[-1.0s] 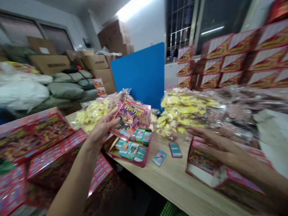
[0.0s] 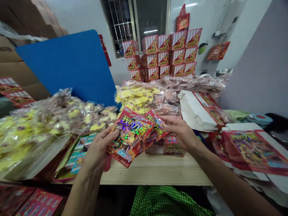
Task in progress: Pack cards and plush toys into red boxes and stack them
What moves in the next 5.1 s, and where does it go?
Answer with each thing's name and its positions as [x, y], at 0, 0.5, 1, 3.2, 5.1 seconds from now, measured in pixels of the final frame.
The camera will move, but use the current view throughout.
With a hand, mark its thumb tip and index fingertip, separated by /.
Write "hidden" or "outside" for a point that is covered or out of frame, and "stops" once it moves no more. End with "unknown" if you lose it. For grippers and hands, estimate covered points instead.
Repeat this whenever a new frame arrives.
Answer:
red display carton: [167, 142] [167, 142] [167, 142] [164, 131] hidden
bunch of small red boxes: [134, 135] [143, 142] [157, 134] hidden hidden
left hand: [121, 132]/[120, 128] [133, 133]/[128, 119] [153, 150]/[161, 148] [155, 129]/[152, 121] unknown
right hand: [161, 126]/[155, 118] [157, 120]/[149, 118] [161, 125]/[154, 124] [172, 138]/[170, 125] unknown

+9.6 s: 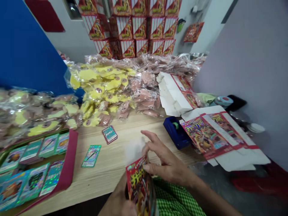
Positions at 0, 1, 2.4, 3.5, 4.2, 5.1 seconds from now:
small red folding box: [140, 187] [127, 155] [143, 175] [138, 200] [137, 200] [127, 152]
left hand: [135, 178]/[139, 159] [127, 154]/[120, 146] [130, 170]/[121, 151] [126, 178]/[127, 175] [125, 182]/[131, 173] [117, 159]/[123, 150]
right hand: [144, 166]/[143, 156] [212, 124]/[211, 115] [148, 155]/[144, 145] [143, 172]/[144, 177] [143, 173]/[145, 178] [183, 138]/[182, 134]

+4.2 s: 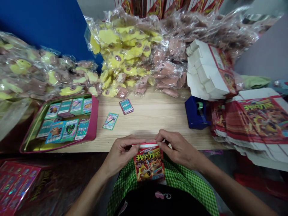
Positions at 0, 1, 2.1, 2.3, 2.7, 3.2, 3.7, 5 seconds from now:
small red folding box: [149, 163] [148, 121] [149, 123] [150, 122] [151, 123] [145, 120] [138, 112] [137, 113]
piece of clear tape: hidden hidden hidden [196, 128] [206, 126] [156, 126] [144, 126] hidden
left hand: [141, 146]/[147, 141] [137, 125]/[146, 116] [142, 127]/[151, 120] [142, 126]/[149, 121] [142, 126]/[148, 123] [139, 122]/[145, 117] [142, 119]/[142, 124] [128, 111]/[128, 116]
right hand: [158, 143]/[159, 147] [204, 122]/[204, 119] [198, 127]/[201, 134] [200, 128]/[202, 135] [205, 130]/[204, 136] [156, 127]/[157, 134] [148, 131]/[150, 136] [144, 126]/[140, 112]

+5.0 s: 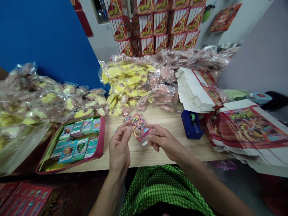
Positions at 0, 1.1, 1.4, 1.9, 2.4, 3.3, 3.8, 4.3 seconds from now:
small red folding box: [140, 128] [140, 128] [140, 132] [144, 134] [144, 132] [140, 133] [149, 142] [142, 147]
bagged pink plush toy: hidden hidden hidden hidden hidden hidden [174, 102] [158, 132]
left hand: [133, 127]/[133, 131] [134, 120]/[128, 118] [135, 121]/[133, 115] [141, 141]/[146, 132] [140, 138]/[142, 131] [137, 128]/[136, 127] [148, 149]/[145, 139] [147, 152]/[146, 131]
right hand: [146, 138]/[142, 127] [149, 132]/[153, 138] [157, 135]/[159, 143] [149, 135]/[152, 143] [145, 134]/[148, 143] [148, 147]/[148, 150] [168, 115]/[168, 108] [162, 126]/[158, 129]

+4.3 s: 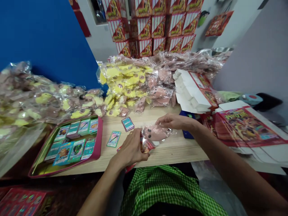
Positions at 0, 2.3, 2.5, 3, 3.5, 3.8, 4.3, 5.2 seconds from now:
small red folding box: [140, 148] [154, 147] [154, 147] [154, 147] [157, 140] [150, 130] [150, 132] [152, 134]
teal trading cards: hidden [111, 135] [111, 135] [147, 122] [166, 118] [153, 118] hidden hidden
left hand: [146, 153]/[145, 132] [109, 125]/[108, 124] [110, 125]/[111, 125] [148, 119]/[143, 122] [158, 125]/[154, 128] [145, 124]/[144, 127] [142, 132]/[135, 125] [146, 140]/[147, 133]

